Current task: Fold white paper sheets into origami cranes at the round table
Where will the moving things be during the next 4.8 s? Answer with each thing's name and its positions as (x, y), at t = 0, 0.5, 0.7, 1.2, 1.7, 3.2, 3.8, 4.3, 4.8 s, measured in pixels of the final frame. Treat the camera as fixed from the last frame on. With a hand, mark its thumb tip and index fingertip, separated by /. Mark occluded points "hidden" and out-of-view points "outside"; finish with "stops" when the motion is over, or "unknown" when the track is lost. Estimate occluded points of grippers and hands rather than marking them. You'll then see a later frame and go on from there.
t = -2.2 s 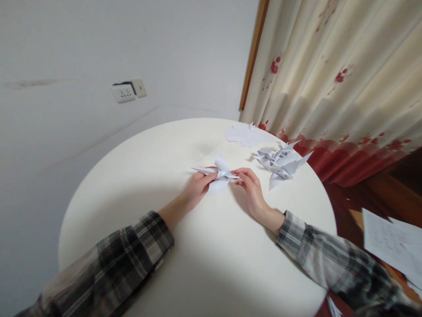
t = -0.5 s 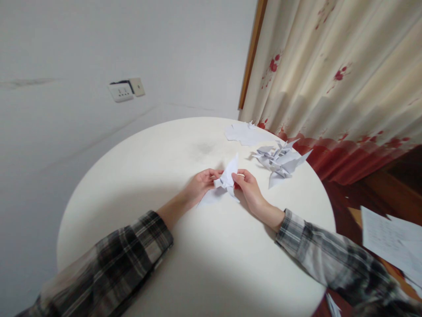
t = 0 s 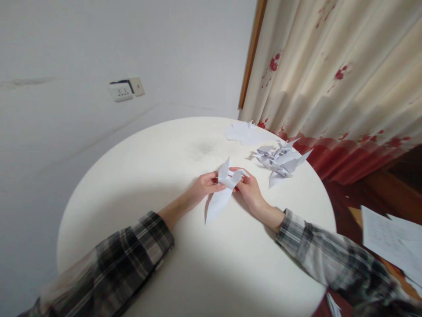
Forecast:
white origami paper crane: (225, 184) (224, 185) (224, 185) (223, 183) (222, 180) (223, 189) (222, 196) (224, 200) (224, 200)
left hand: (227, 187)/(228, 178) (226, 186)/(226, 183) (226, 186)/(227, 182) (226, 182)/(224, 178) (224, 180)/(221, 175) (222, 174)/(223, 183) (225, 181)/(226, 189) (227, 186)/(221, 197) (227, 185)/(222, 196)
right hand: (231, 178)/(230, 171) (230, 178)/(228, 172) (230, 178)/(228, 172) (232, 177)/(230, 172) (226, 181)/(226, 174) (235, 172)/(230, 179) (239, 171)/(235, 174) (242, 170)/(244, 178) (242, 170)/(243, 174)

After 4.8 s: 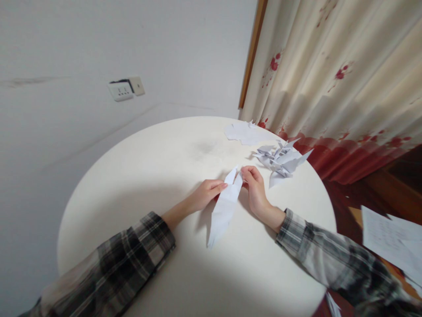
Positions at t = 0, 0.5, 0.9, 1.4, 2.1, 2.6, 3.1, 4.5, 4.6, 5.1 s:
white origami paper crane: (226, 201) (226, 202) (224, 191) (222, 194) (227, 193) (228, 188) (228, 181) (223, 174) (223, 172) (221, 167)
left hand: (228, 186)/(223, 196) (228, 187)/(221, 198) (220, 176)/(213, 187) (222, 177)/(214, 187) (229, 185)/(221, 190) (227, 182)/(221, 188) (225, 179)/(225, 186) (219, 173)/(215, 174) (218, 173)/(214, 174) (215, 171)/(212, 172)
right hand: (243, 170)/(244, 174) (243, 174)/(246, 169) (231, 177)/(236, 177) (225, 185)/(233, 182) (227, 180)/(228, 181) (230, 181)/(232, 178) (232, 177)/(239, 172) (225, 184)/(234, 180) (222, 186)/(231, 183) (223, 184)/(228, 191)

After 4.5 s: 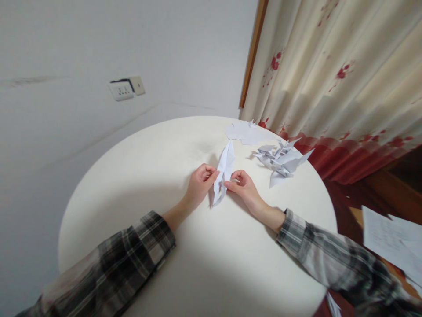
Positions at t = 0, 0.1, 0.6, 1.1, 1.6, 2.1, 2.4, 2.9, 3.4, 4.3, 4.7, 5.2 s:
white origami paper crane: (224, 173) (223, 172) (222, 167) (214, 164) (214, 164) (213, 164) (214, 163) (206, 161) (204, 160) (237, 168) stops
left hand: (220, 173)/(215, 174) (218, 172)/(214, 173) (215, 170)/(212, 171) (210, 166)/(206, 169) (210, 167)/(206, 168) (208, 166)/(204, 167) (207, 165)/(204, 167) (201, 162)/(198, 164) (200, 162)/(197, 164) (230, 183)/(223, 181) (228, 180)/(221, 182) (225, 179)/(220, 176)
right hand: (225, 184)/(234, 179) (222, 186)/(232, 182) (223, 183)/(228, 190) (223, 188)/(226, 187) (222, 189)/(226, 187) (221, 188)/(227, 188) (221, 189)/(226, 188) (221, 191)/(227, 190) (223, 186)/(227, 194) (240, 170)/(244, 176) stops

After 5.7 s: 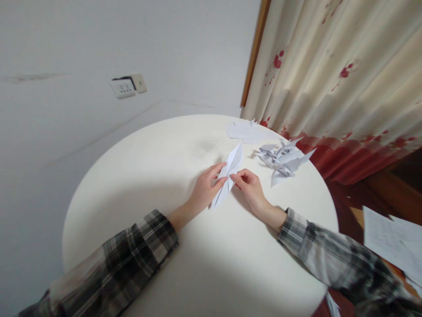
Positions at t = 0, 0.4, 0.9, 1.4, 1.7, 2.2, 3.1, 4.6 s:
left hand: (225, 177)/(227, 165) (219, 172)/(222, 161) (224, 175)/(222, 166) (230, 179)/(228, 173) stops
right hand: (232, 175)/(236, 181) (232, 176)/(235, 181) (236, 175)/(235, 180) (239, 174)/(239, 172) (239, 174)/(237, 172) (238, 175)/(234, 169) (236, 174)/(232, 170) (244, 172)/(241, 170)

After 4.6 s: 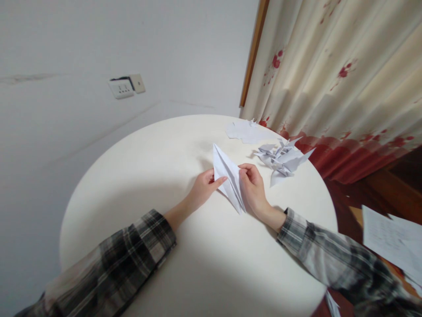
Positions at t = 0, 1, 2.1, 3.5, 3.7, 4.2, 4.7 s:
left hand: (228, 178)/(226, 175) (215, 174)/(223, 168) (224, 172)/(224, 178) (227, 177)/(222, 169) (226, 175)/(220, 167) (218, 168)/(221, 169) (216, 170)/(224, 167)
right hand: (243, 171)/(239, 170) (237, 175)/(234, 169) (240, 171)/(239, 171) (234, 174)/(236, 170) stops

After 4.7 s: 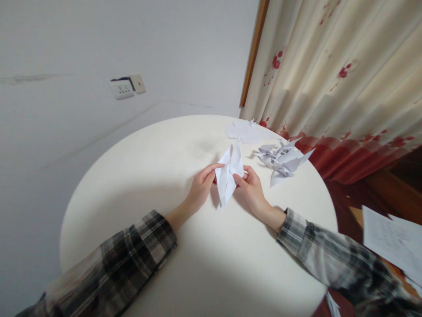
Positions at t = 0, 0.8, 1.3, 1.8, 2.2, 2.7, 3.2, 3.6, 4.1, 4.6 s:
left hand: (217, 171)/(224, 168) (226, 178)/(223, 171) (227, 179)/(225, 172) (227, 180)/(226, 173) (224, 178)/(226, 174) (218, 177)/(224, 172) (217, 176)/(222, 171) (215, 175)/(221, 169) (214, 175)/(220, 169) (217, 173)/(220, 168)
right hand: (234, 174)/(237, 171) (234, 177)/(237, 164) (229, 180)/(234, 171) (231, 178)/(236, 173) (234, 183)/(233, 175) (235, 185)/(234, 179) (233, 181)/(235, 179) (236, 184)/(236, 177) (231, 182)/(232, 172) (230, 182)/(231, 168)

